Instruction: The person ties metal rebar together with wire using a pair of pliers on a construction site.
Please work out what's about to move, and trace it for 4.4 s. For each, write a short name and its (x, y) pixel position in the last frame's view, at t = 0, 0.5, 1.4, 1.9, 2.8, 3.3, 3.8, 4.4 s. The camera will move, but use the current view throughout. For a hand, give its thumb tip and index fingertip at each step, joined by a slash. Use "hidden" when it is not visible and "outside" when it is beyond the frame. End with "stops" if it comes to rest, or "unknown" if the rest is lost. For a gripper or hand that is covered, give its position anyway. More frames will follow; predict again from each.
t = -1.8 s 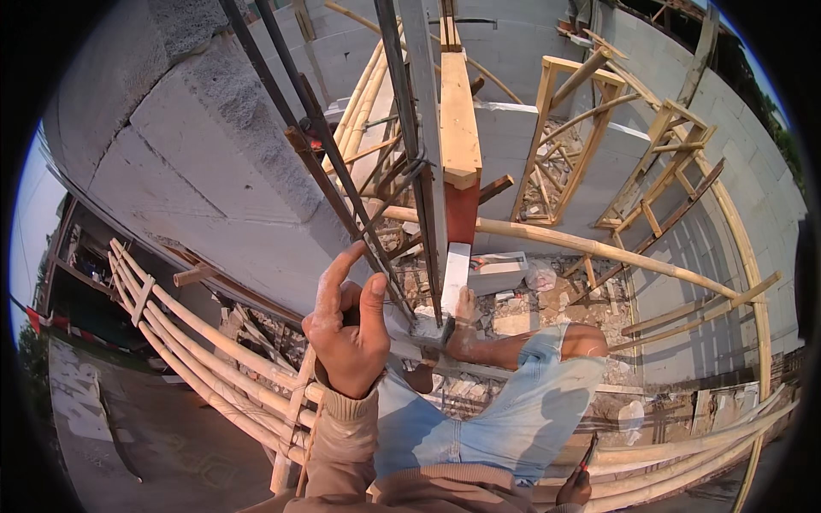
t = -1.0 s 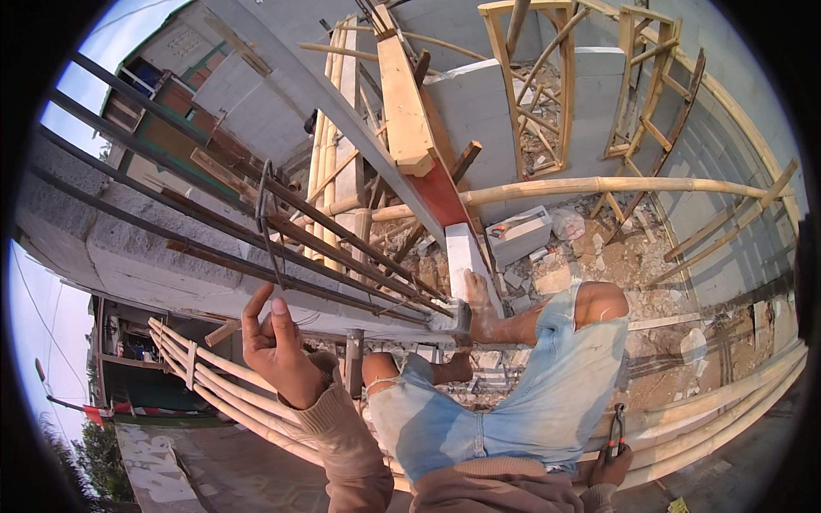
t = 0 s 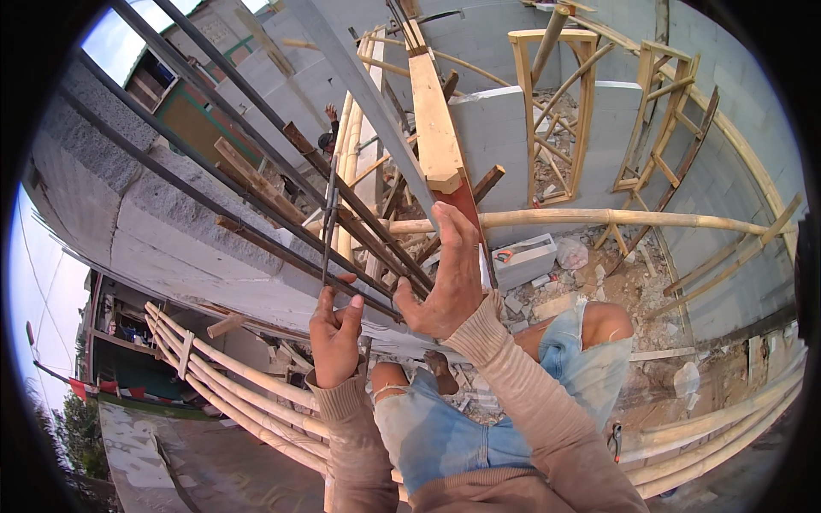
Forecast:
left hand: (359, 297)/(350, 278) (359, 293)/(351, 279) (349, 298)/(354, 303) (359, 282)/(359, 296) (378, 271)/(374, 274) (386, 270)/(379, 263) (388, 273)/(381, 264) (331, 316)/(352, 308)
right hand: (408, 272)/(438, 212) (359, 237)/(345, 231) (334, 281)/(345, 279) (337, 275)/(355, 271) (367, 254)/(362, 244) (390, 252)/(383, 240) (381, 256)/(380, 245) (391, 215)/(409, 221)

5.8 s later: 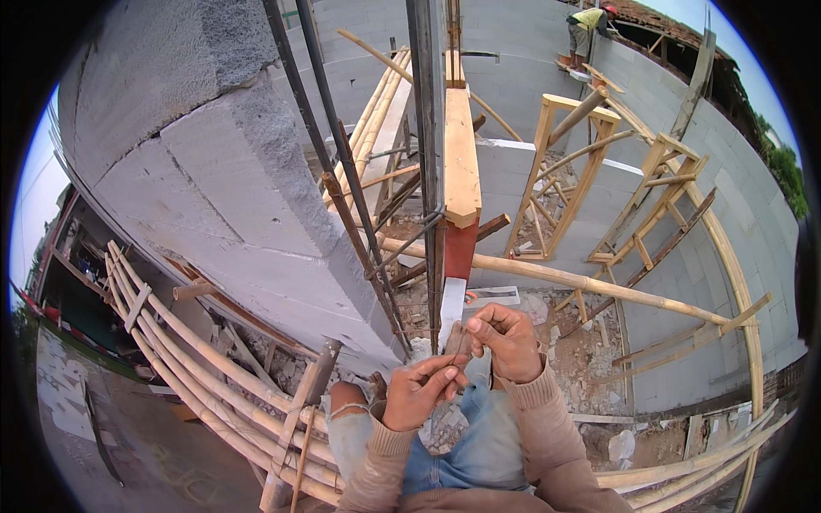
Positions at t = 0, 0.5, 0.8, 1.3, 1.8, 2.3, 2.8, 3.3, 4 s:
short thin tie wire: (459, 346) (496, 298) (481, 273) (404, 203) (407, 185) (410, 186) (407, 181) (391, 183) (400, 192)
left hand: (454, 368)/(461, 355) (429, 308)/(404, 280) (431, 259)/(414, 239) (446, 263)/(432, 259) (445, 272)/(429, 265) (405, 274)/(396, 245) (384, 203)/(388, 169) (340, 182)/(365, 181) (347, 179)/(370, 171)
right hand: (471, 321)/(470, 329) (509, 295)/(502, 297) (484, 277)/(480, 277) (419, 211)/(428, 179) (409, 200)/(410, 170) (410, 197)/(416, 172) (408, 196)/(410, 166) (400, 207)/(398, 181) (406, 219)/(408, 186)

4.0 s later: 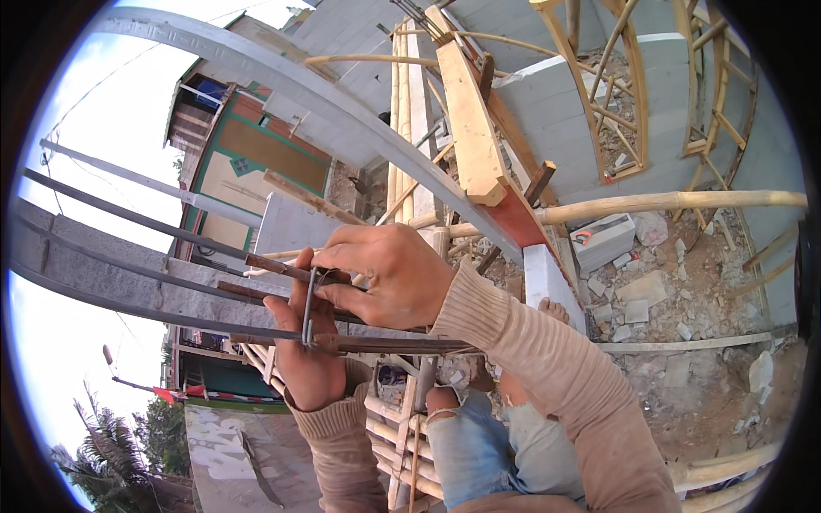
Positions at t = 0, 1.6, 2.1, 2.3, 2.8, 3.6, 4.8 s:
short thin tie wire: (317, 277) (378, 261) (361, 264) (359, 256) (346, 267) (338, 247) (336, 245)
left hand: (264, 301)/(306, 254) (341, 258)/(345, 231) (337, 261)/(351, 255) (333, 268)/(352, 257) (320, 295)/(325, 252) (278, 250)/(322, 226) (323, 259)/(326, 244)
right hand: (338, 295)/(321, 266) (370, 256)/(373, 254) (357, 259)/(356, 253) (363, 256)/(360, 251) (364, 264)/(347, 258) (348, 273)/(314, 231) (348, 252)/(338, 237)

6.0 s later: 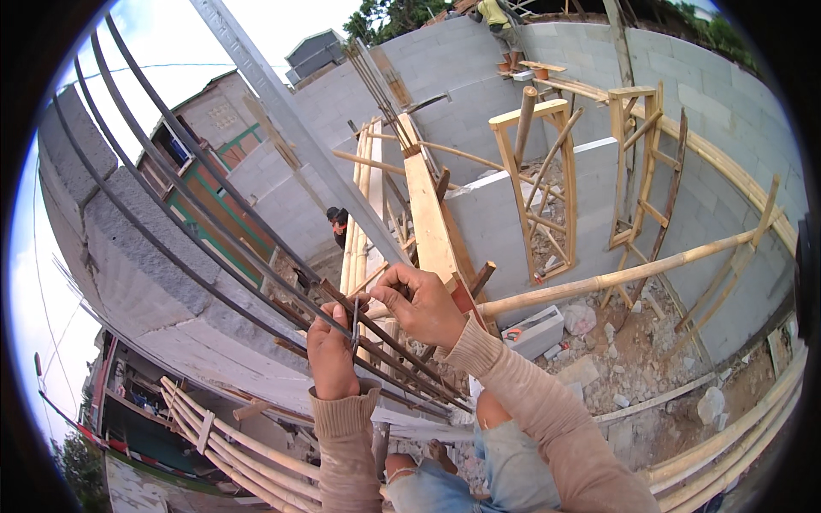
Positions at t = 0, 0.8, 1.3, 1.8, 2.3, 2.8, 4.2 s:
left hand: (340, 303)/(354, 301) (336, 301)/(342, 287) (338, 295)/(351, 285) (345, 299)/(357, 283) (339, 297)/(361, 288) (344, 309)/(348, 295) (307, 295)/(311, 279)
right hand: (375, 292)/(382, 297) (386, 300)/(385, 295) (378, 316)/(377, 311) (372, 300)/(357, 282) (375, 296)/(366, 290) (384, 286)/(365, 282) (601, 507)/(632, 488)

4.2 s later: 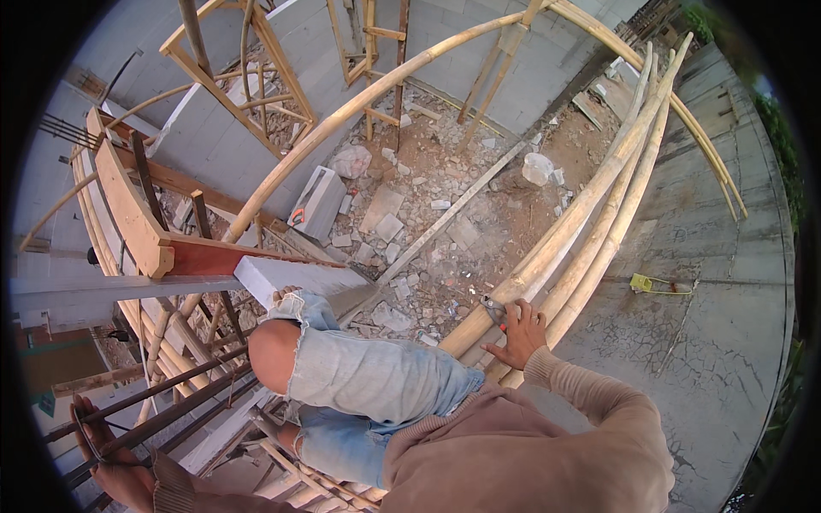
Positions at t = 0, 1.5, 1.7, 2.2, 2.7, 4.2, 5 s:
metal pliers with orange and black handles: (500, 317) (288, 247) (289, 241) (153, 290) (97, 284) (94, 289) (83, 290)
left hand: (84, 423)/(76, 401) (97, 397)/(88, 382) (99, 397)/(91, 382) stops
right hand: (491, 338)/(508, 303) (298, 293)/(264, 267) (296, 300)/(258, 280) (171, 272)/(118, 269) (108, 231)/(53, 269) (86, 250)/(59, 251) (82, 241)/(77, 238)

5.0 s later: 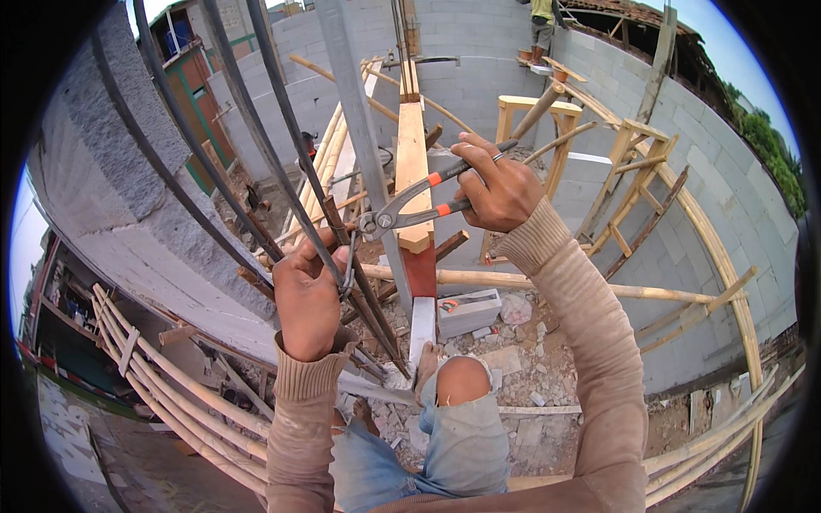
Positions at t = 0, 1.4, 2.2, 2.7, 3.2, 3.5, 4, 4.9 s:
metal pliers with orange and black handles: (430, 198) (421, 205) (427, 199) (422, 199) (424, 208) (424, 206) (423, 230) (414, 213)
left hand: (347, 249)/(340, 233) (347, 253)/(348, 230) (348, 247)/(340, 234) (345, 248)/(347, 233) (344, 254)/(346, 230) (342, 255)/(343, 226) (340, 253)/(329, 223) (300, 246)/(321, 229)
right hand: (471, 183)/(478, 181) (436, 205)/(441, 154) (457, 190)/(462, 184) (442, 207)/(462, 187) (439, 218)/(435, 180) (451, 214)/(429, 174) (440, 254)/(463, 246) (448, 228)/(469, 216)

